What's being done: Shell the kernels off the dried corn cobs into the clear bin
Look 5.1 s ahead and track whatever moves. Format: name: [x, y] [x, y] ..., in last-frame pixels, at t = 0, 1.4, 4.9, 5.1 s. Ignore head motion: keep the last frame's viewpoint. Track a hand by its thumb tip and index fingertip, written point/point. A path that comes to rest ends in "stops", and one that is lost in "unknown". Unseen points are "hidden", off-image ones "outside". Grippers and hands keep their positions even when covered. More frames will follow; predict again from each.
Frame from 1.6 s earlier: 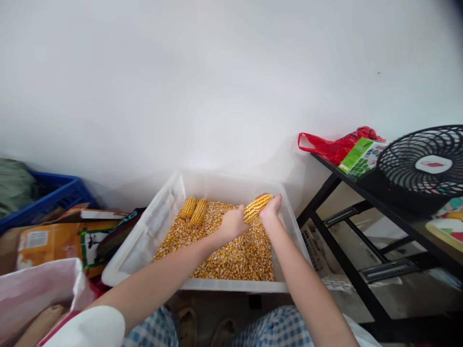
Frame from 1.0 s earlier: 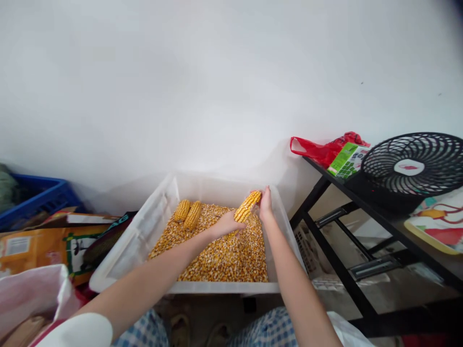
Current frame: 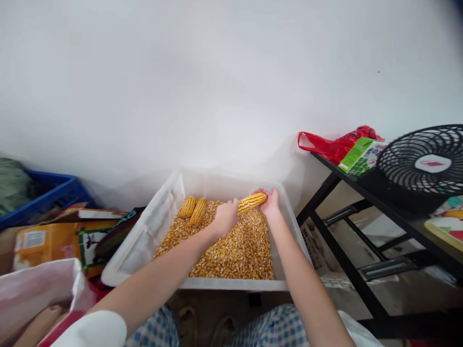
left hand: [239, 214]/[237, 206] [248, 226]/[244, 215] [248, 222]/[246, 210] [251, 226]/[248, 213]

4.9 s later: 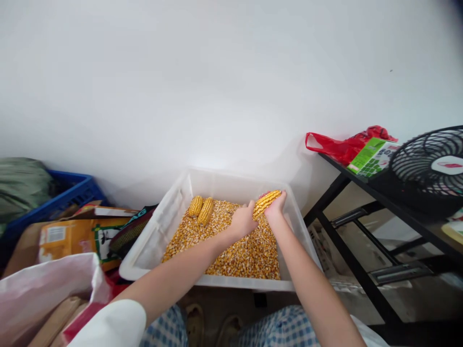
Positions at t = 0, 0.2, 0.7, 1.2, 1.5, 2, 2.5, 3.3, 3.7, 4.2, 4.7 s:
partly shelled dried corn cob: [265, 202] [264, 204] [263, 201] [256, 208] [258, 211] [262, 206] [258, 211] [258, 211] [262, 206] [265, 204] [267, 205]
left hand: [255, 222]/[253, 210] [258, 226]/[255, 213] [264, 223]/[261, 211] [256, 220]/[262, 221] [263, 225]/[266, 224] [266, 223]/[255, 214] [263, 215]/[267, 222] [264, 215]/[269, 215] [267, 218]/[268, 212] [265, 220]/[267, 213] [266, 224]/[265, 210]
right hand: [284, 188]/[270, 192] [285, 189]/[271, 193] [278, 184]/[268, 188] [272, 183]/[267, 186] [269, 185]/[268, 189] [275, 186]/[274, 191] [270, 184]/[266, 188] [271, 185]/[269, 191] [272, 186]/[271, 191] [278, 186]/[275, 192] [282, 188]/[279, 193]

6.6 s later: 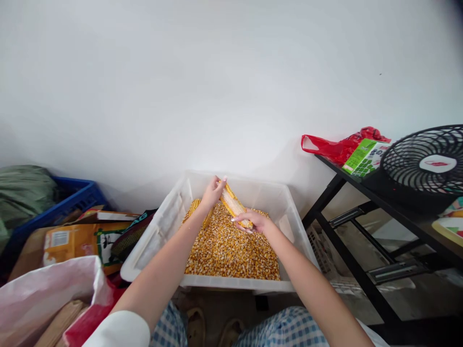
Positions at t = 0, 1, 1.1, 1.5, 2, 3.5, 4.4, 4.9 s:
partly shelled dried corn cob: [234, 205] [237, 206] [237, 206] [238, 208] [234, 206] [223, 200] [220, 205] [221, 201]
left hand: [226, 181]/[225, 184] [220, 178]/[228, 186] [220, 178]/[227, 185] [227, 182]/[231, 187] [219, 179]/[225, 183] [209, 183]/[217, 187] [205, 188]/[215, 189] unknown
right hand: [235, 219]/[239, 224] [240, 221]/[241, 223] [240, 221]/[241, 222] [240, 221]/[241, 224] [236, 223]/[237, 218] [224, 221]/[227, 214] [222, 219]/[226, 212] [221, 220]/[222, 219]

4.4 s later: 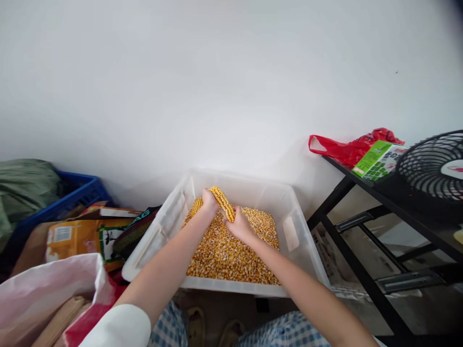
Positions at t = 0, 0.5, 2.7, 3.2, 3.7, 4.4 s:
partly shelled dried corn cob: [224, 204] [226, 201] [231, 198] [223, 203] [225, 197] [226, 197]
right hand: [226, 219]/[230, 212] [225, 220]/[225, 219] [230, 216]/[232, 213] [226, 223]/[230, 214] [226, 218]/[228, 211] [245, 196]/[246, 194]

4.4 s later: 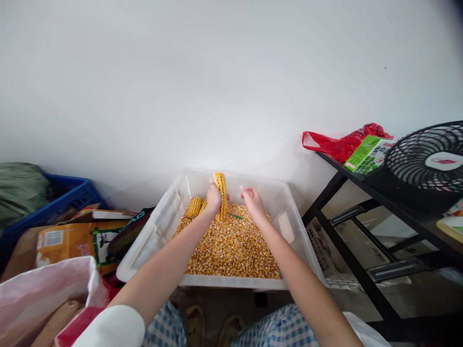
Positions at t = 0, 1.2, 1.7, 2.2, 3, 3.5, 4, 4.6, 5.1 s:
partly shelled dried corn cob: [221, 196] [249, 214] [250, 211] [257, 205] [256, 206] [262, 203] [257, 207] [262, 203] [267, 200]
left hand: [216, 184]/[226, 191] [248, 210]/[253, 216] unknown
right hand: [240, 194]/[240, 192] [253, 191]/[255, 191] [258, 189]/[259, 190] [266, 186]/[268, 185] [276, 188]/[276, 189] [279, 187]/[279, 188] [276, 186]/[276, 187] [279, 187]/[278, 187] [291, 185]/[289, 184]

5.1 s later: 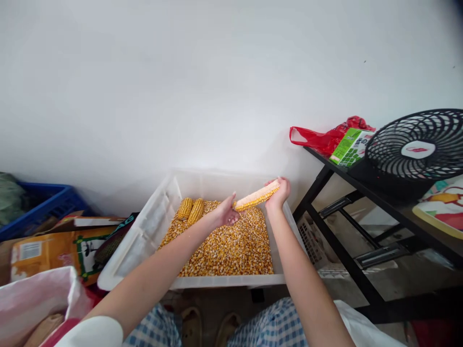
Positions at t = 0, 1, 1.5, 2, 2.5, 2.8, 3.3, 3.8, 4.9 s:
partly shelled dried corn cob: [257, 197] [218, 202] [217, 202] [219, 203] [221, 201] [222, 198] [220, 205] [221, 214] [249, 201]
left hand: [237, 194]/[245, 214] [204, 177]/[215, 176] [206, 176]/[213, 174] [211, 177]/[219, 176] [213, 176]/[220, 174] [213, 175]/[225, 178] [214, 180]/[226, 186] [224, 187]/[229, 196] [240, 216]/[238, 208]
right hand: [279, 181]/[278, 180] [216, 224]/[217, 221] [217, 223]/[216, 221] [217, 223]/[216, 222] [219, 220]/[215, 219] [221, 216]/[216, 216] [211, 220]/[209, 224] [214, 224]/[212, 225] [269, 190]/[263, 189]

